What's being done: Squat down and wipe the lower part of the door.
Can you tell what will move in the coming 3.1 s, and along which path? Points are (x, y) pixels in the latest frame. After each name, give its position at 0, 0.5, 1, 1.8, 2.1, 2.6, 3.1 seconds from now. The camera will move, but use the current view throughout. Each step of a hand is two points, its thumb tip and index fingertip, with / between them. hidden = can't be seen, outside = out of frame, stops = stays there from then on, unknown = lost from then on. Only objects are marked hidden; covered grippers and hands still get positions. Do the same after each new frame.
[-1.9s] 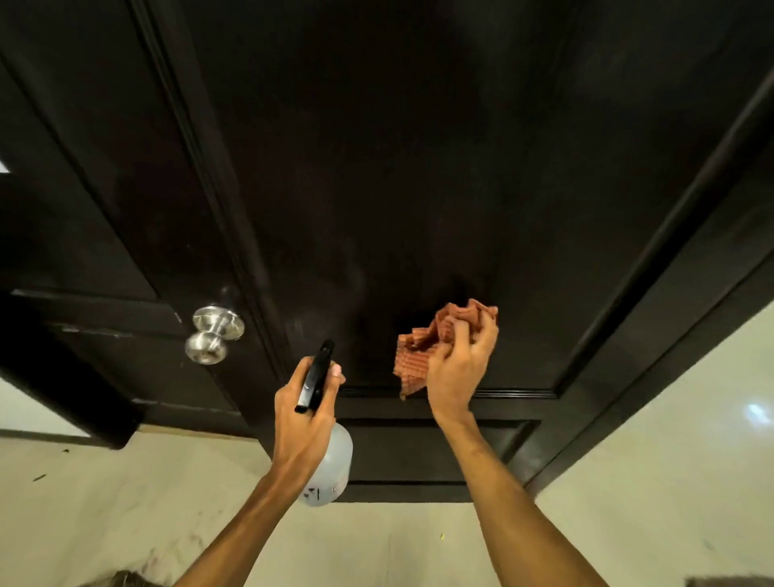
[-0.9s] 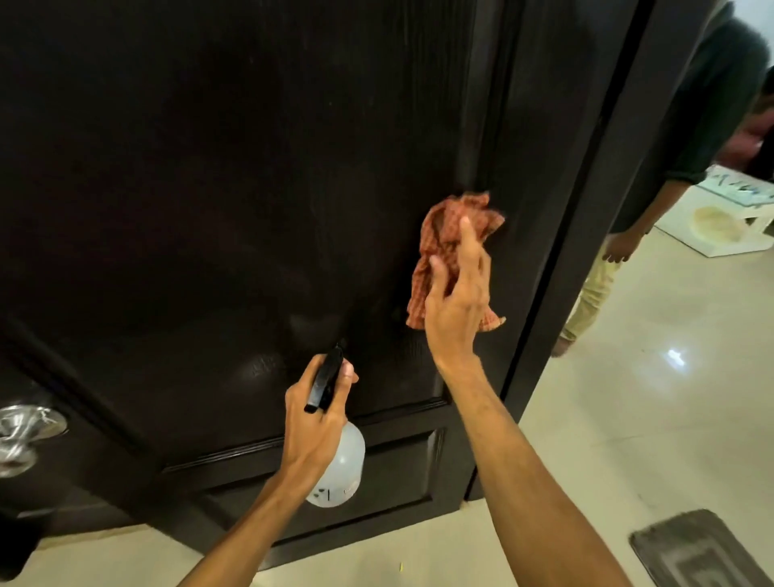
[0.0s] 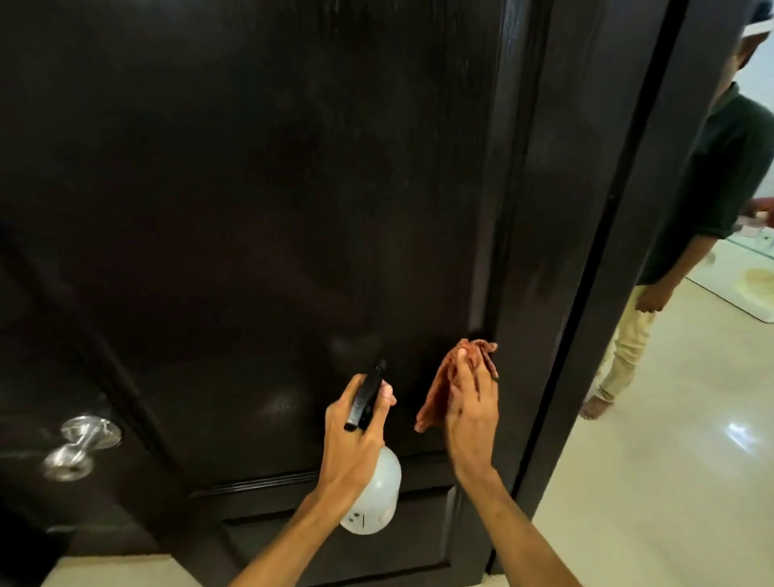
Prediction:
translucent spray bottle with black trigger: (373, 478) (209, 536) outside outside outside outside outside
orange checkered cloth: (457, 375) (333, 265) (62, 443) (80, 446) (102, 443) (56, 499) (71, 462)
dark paneled door with silver knob: (302, 254) (302, 254) (302, 254) (302, 254) (247, 284) (258, 288) (246, 291)
left hand: (386, 386)/(390, 399) (217, 430)/(225, 439) outside (4, 507)/(21, 507) outside outside outside
right hand: (463, 389)/(465, 350) (333, 287)/(320, 250) (91, 442)/(54, 411) (103, 440)/(81, 413) (22, 483)/(34, 471) (69, 508)/(94, 461) (47, 492)/(19, 463)

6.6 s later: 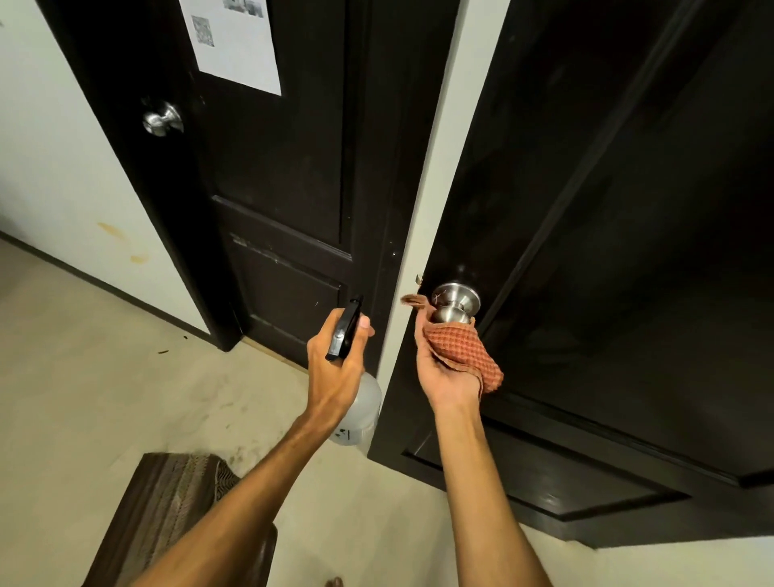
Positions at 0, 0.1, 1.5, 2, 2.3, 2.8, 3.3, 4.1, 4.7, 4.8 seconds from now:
translucent spray bottle with black trigger: (359, 398) (361, 398) (346, 360) (308, 324) (312, 324) (319, 327) (334, 334) (325, 348) (335, 355) (336, 355)
orange checkered cloth: hidden (470, 353) (400, 309) (407, 304) (396, 311) (475, 314) (446, 345) (483, 316) (416, 352) (406, 337)
dark paneled door with silver knob: hidden (628, 233) (649, 235) (649, 235) (649, 235) (641, 236) (651, 249) (644, 253) (650, 250) (655, 256)
left hand: (366, 320)/(365, 318) (366, 322)/(365, 320) (357, 288)/(360, 284) (329, 257)/(332, 261) (338, 260)/(343, 262) (342, 262)/(345, 263) (354, 266)/(358, 266) (341, 273)/(344, 273) (352, 281)/(355, 280) (354, 279)/(357, 280)

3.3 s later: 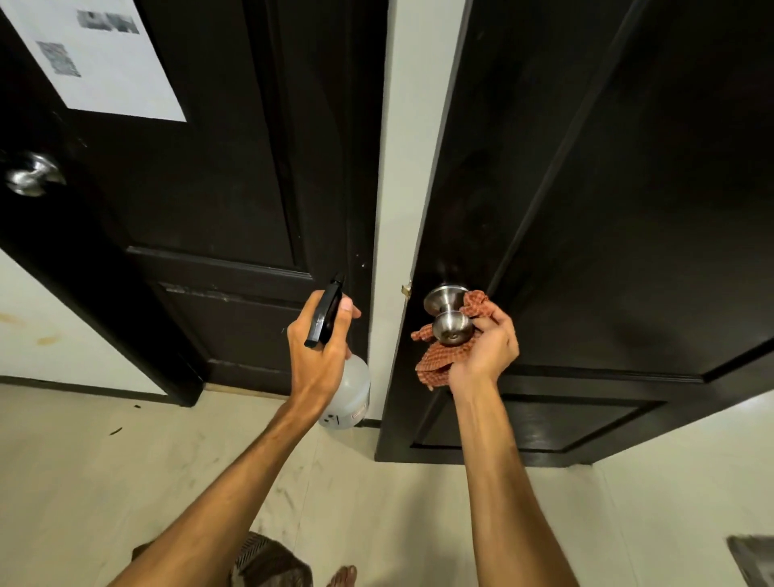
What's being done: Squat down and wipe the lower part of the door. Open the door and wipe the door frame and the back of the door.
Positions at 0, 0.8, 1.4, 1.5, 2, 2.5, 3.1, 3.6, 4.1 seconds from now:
translucent spray bottle with black trigger: (346, 380) (343, 398) (356, 403) (356, 402) (356, 421) (369, 470) (409, 525) outside outside
orange checkered cloth: (451, 349) (487, 314) (428, 366) (413, 354) (475, 400) (454, 465) outside outside outside
dark paneled door with silver knob: (623, 212) (620, 218) (623, 213) (628, 218) (636, 229) (694, 265) (727, 291) (773, 343) outside
left hand: (344, 302)/(348, 300) (334, 313)/(336, 312) (349, 319)/(352, 316) (352, 316)/(353, 315) (355, 334)/(358, 331) (390, 378)/(396, 384) (436, 419)/(451, 413) (511, 552)/(529, 544) outside
right hand: (471, 327)/(478, 303) (491, 324)/(492, 302) (450, 319)/(459, 315) (443, 312)/(456, 313) (467, 363)/(507, 361) (422, 458)/(451, 432) (472, 557)/(480, 509) outside outside

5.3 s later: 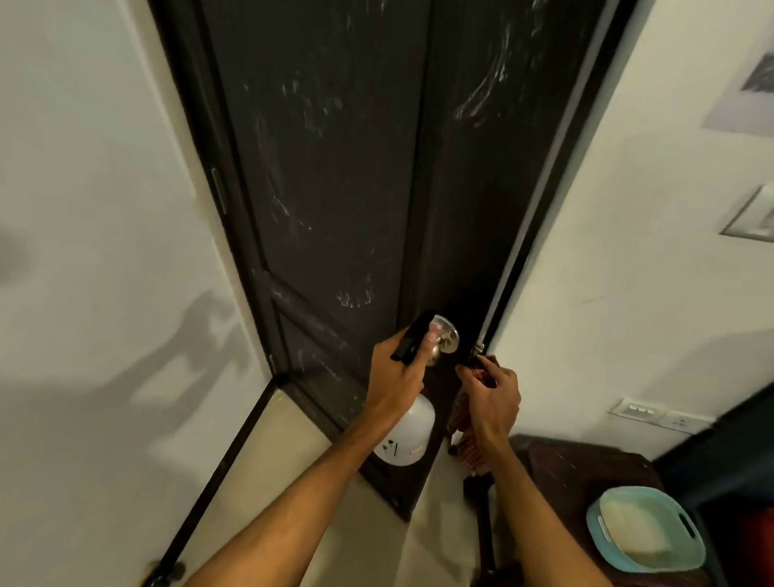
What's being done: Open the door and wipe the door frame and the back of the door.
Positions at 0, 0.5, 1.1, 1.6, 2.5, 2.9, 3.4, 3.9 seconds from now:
translucent spray bottle with black trigger: (406, 418) (329, 331) (329, 242) (358, 190) (281, 109) (251, 19) outside outside
orange checkered cloth: (466, 411) (501, 279) (482, 106) (515, 29) outside outside outside outside
dark paneled door with silver knob: (375, 157) (371, 102) stops
left hand: (432, 338)/(439, 340) (357, 252)/(364, 261) (359, 143)/(374, 163) (397, 77)/(405, 102) outside/(310, 11) outside outside outside
right hand: (460, 366)/(479, 357) (479, 299)/(539, 261) (503, 107)/(503, 57) (529, 15)/outside (398, 51)/outside outside outside outside

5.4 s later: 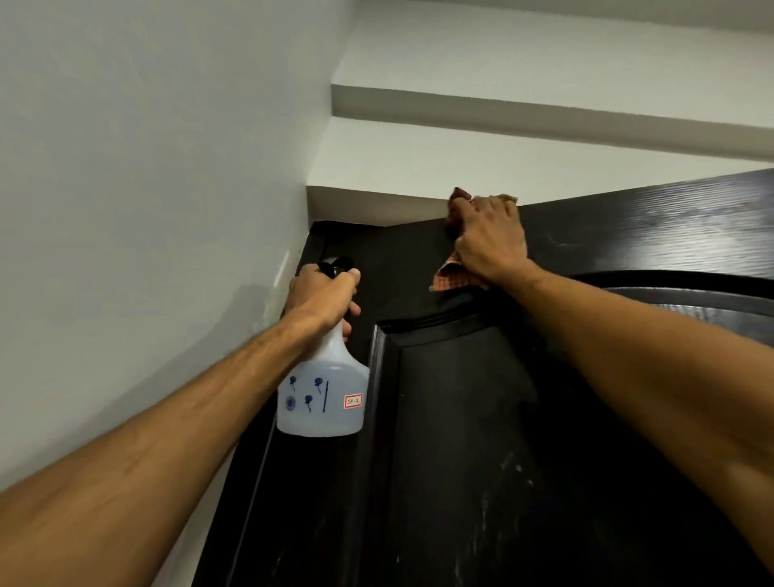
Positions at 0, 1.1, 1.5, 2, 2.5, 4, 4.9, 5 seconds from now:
translucent spray bottle with black trigger: (324, 375) (609, 386) (596, 371) (739, 357) outside (373, 335) (692, 345) (717, 343)
orange checkered cloth: (466, 246) (716, 258) outside outside outside (520, 253) (736, 297) outside
left hand: (354, 269)/(356, 287) (639, 259)/(635, 288) (639, 251)/(635, 278) outside outside (412, 227)/(412, 253) (741, 227)/(729, 257) (767, 221)/(753, 251)
right hand: (466, 236)/(460, 204) (730, 251)/(716, 194) outside outside outside (520, 246)/(522, 209) (740, 285)/(692, 242) outside/(773, 194)

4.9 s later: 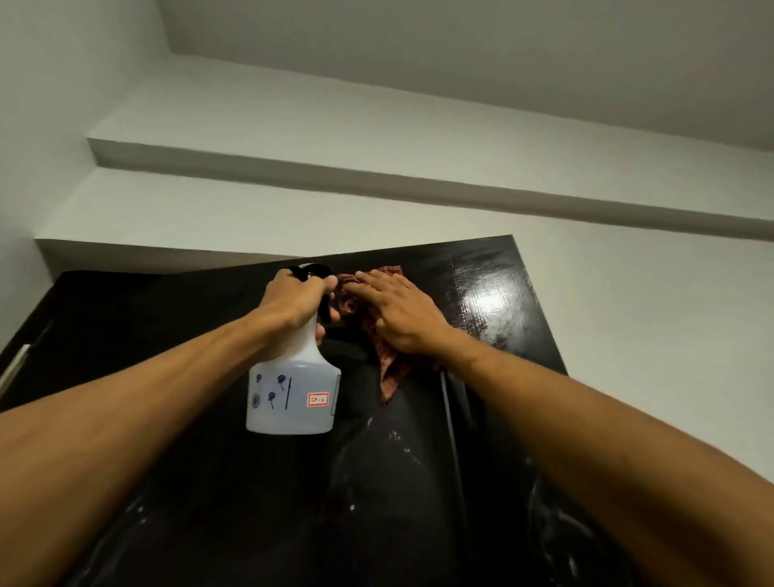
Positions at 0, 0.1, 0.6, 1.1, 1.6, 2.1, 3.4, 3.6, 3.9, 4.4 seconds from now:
translucent spray bottle with black trigger: (295, 374) (314, 371) (376, 396) (413, 532) outside outside outside outside outside outside
orange checkered cloth: (380, 327) (420, 286) (482, 312) (532, 416) (498, 399) (382, 535) (33, 489) outside outside (90, 517)
left hand: (331, 275)/(333, 299) (348, 270)/(350, 293) (407, 295)/(408, 316) (450, 385)/(453, 419) (420, 432)/(424, 460) (289, 485)/(294, 520) outside outside outside outside
right hand: (376, 317)/(349, 283) (423, 278)/(408, 243) (479, 305)/(456, 274) (534, 410)/(490, 371) (503, 403)/(472, 352) (369, 547)/(308, 489) (24, 481)/outside outside outside (87, 510)/(65, 463)

